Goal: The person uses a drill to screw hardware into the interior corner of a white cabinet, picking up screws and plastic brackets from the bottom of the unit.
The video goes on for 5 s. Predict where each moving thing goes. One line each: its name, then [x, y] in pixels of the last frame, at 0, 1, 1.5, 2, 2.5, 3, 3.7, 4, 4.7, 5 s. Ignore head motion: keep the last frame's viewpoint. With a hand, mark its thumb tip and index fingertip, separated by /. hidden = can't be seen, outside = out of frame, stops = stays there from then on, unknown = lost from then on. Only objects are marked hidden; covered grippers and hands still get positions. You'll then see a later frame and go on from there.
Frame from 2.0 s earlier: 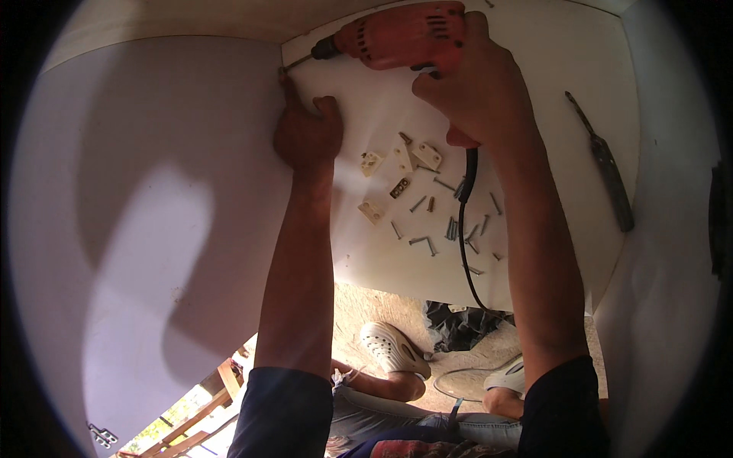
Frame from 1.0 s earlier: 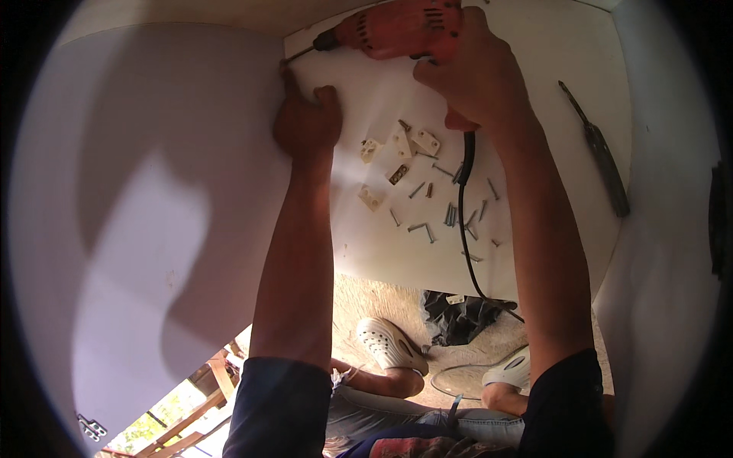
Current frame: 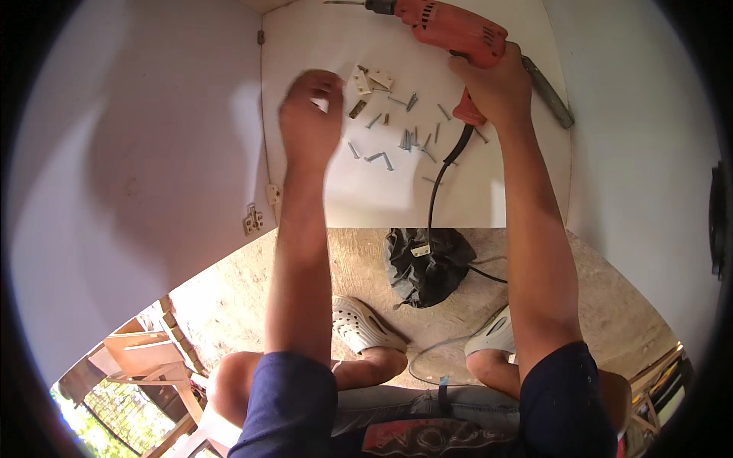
red corded electric drill: [456, 31] [452, 30] [452, 30] [458, 34] [460, 34] [459, 35] [456, 33] [442, 25] [417, 16] [400, 14]
small metal screw: hidden hidden [296, 34] [304, 25] [311, 17] [317, 11] [315, 11] [303, 21] [282, 22] [270, 29]
left hand: [337, 84]/[335, 80] [412, 111]/[414, 102] [299, 32]/[301, 29] [319, 9]/[327, 12] [308, 4]/[317, 9] [297, 7]/[306, 13] [289, 90]/[283, 80] [294, 100]/[292, 85] [295, 106]/[291, 88] [295, 107]/[291, 89]
right hand: [455, 64]/[493, 54] [451, 60]/[490, 53] [451, 62]/[489, 52] [452, 63]/[489, 51] [454, 65]/[490, 54] [456, 65]/[490, 53] [454, 64]/[486, 53] [444, 53]/[473, 38] [426, 41]/[449, 28] [410, 37]/[431, 20]

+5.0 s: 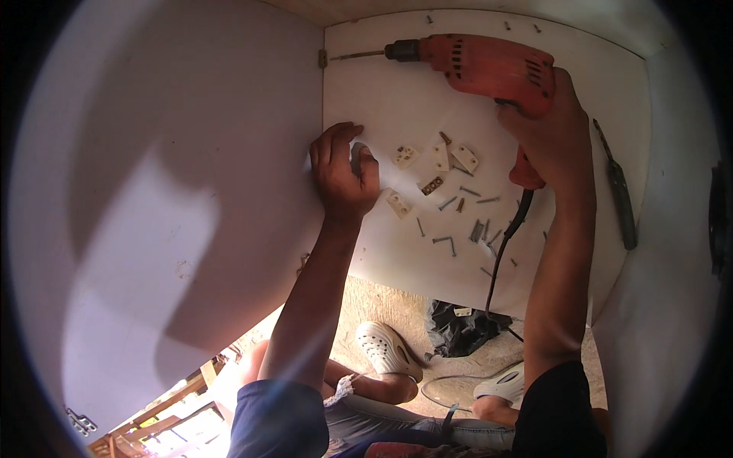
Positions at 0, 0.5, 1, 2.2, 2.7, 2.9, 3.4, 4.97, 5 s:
red corded electric drill: [499, 69] [485, 64] [480, 60] [472, 46] [470, 48] [469, 51] [465, 54] [549, 89] [551, 90]
left hand: [362, 150]/[359, 129] [362, 151]/[359, 129] [364, 152]/[359, 129] [366, 151]/[362, 128] [367, 152]/[364, 127] [369, 151]/[366, 125] [372, 154]/[368, 124] stops
right hand: [507, 107]/[533, 83] [496, 101]/[523, 76] [496, 100]/[522, 74] [485, 79]/[507, 40] [481, 86]/[509, 55] [480, 90]/[512, 60] [484, 92]/[511, 60] [546, 127]/[593, 118] [548, 127]/[594, 119]

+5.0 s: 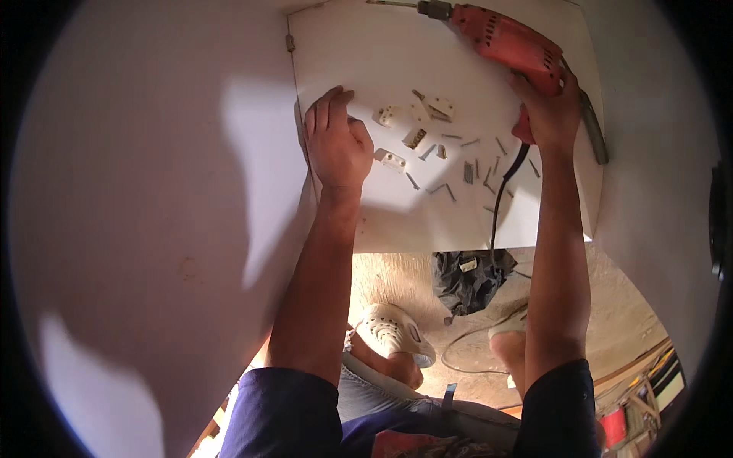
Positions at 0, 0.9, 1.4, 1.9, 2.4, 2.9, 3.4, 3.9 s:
red corded electric drill: [513, 46] [528, 46] [528, 46] [528, 46] [528, 46] [528, 46] [528, 51] [507, 44]
white plastic bracket cover: [420, 111] [397, 74] [379, 50] [326, 38] [292, 33] stops
left hand: [349, 117]/[353, 93] [358, 110]/[350, 82] [361, 112]/[352, 83] [368, 110]/[351, 79] [374, 110]/[352, 79] [369, 112]/[348, 83] [358, 110]/[350, 84] [415, 92]/[402, 81]
right hand: [514, 77]/[551, 67] [437, 126]/[416, 101] [374, 69]/[383, 41] [310, 18]/[325, 20] [300, 31]/[308, 31] [292, 34]/[303, 27] [512, 79]/[558, 74] [512, 78]/[544, 72]

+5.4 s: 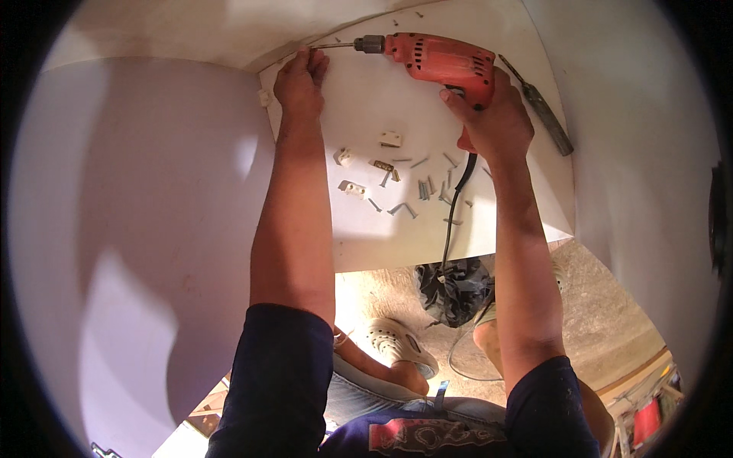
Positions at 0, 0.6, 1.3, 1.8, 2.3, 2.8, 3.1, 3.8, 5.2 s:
red corded electric drill: [448, 62] [410, 58] [370, 46] [380, 55] [381, 55] [379, 54] [381, 55] [380, 56] [460, 86]
small metal screw: [307, 47] [285, 82] [268, 92] [269, 91] [271, 92] [270, 93] [271, 93] [269, 94] hidden
left hand: [302, 49]/[304, 52] [290, 91]/[283, 91] [279, 101]/[274, 96] [314, 125]/[303, 108] [319, 127]/[310, 108] [319, 126]/[310, 107] [321, 126]/[312, 107] [323, 125]/[313, 105] [308, 176]/[301, 165]
right hand: [447, 95]/[487, 74] [424, 85]/[442, 62] [389, 72]/[405, 38] [394, 80]/[415, 52] [400, 81]/[420, 53] [398, 78]/[417, 51] [398, 77]/[418, 48] [400, 75]/[416, 46] [431, 90]/[454, 68]

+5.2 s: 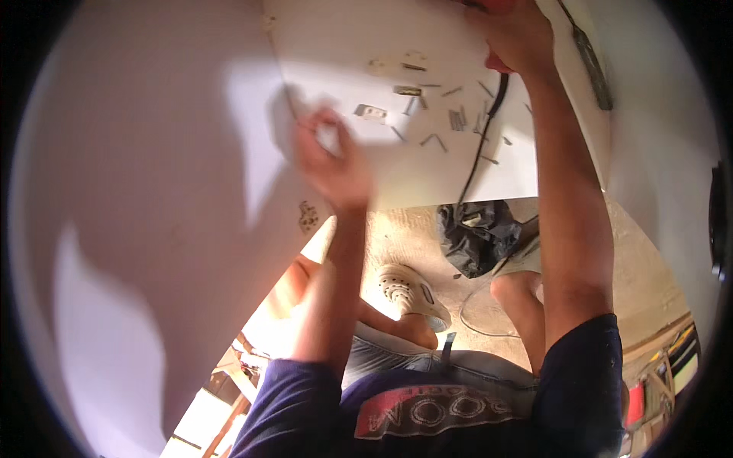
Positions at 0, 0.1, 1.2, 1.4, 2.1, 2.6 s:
red corded electric drill: [490, 7] outside outside outside [572, 101] [612, 312]
left hand: [305, 103]/[296, 92] [355, 150]/[343, 133] [372, 160]/[343, 124] [379, 119]/[356, 89] [379, 108]/[354, 83] [387, 109]/[361, 82]
right hand: [458, 5]/outside [462, 6]/outside [461, 6]/outside [462, 6]/outside [558, 30]/[597, 2] [615, 350]/[660, 351]

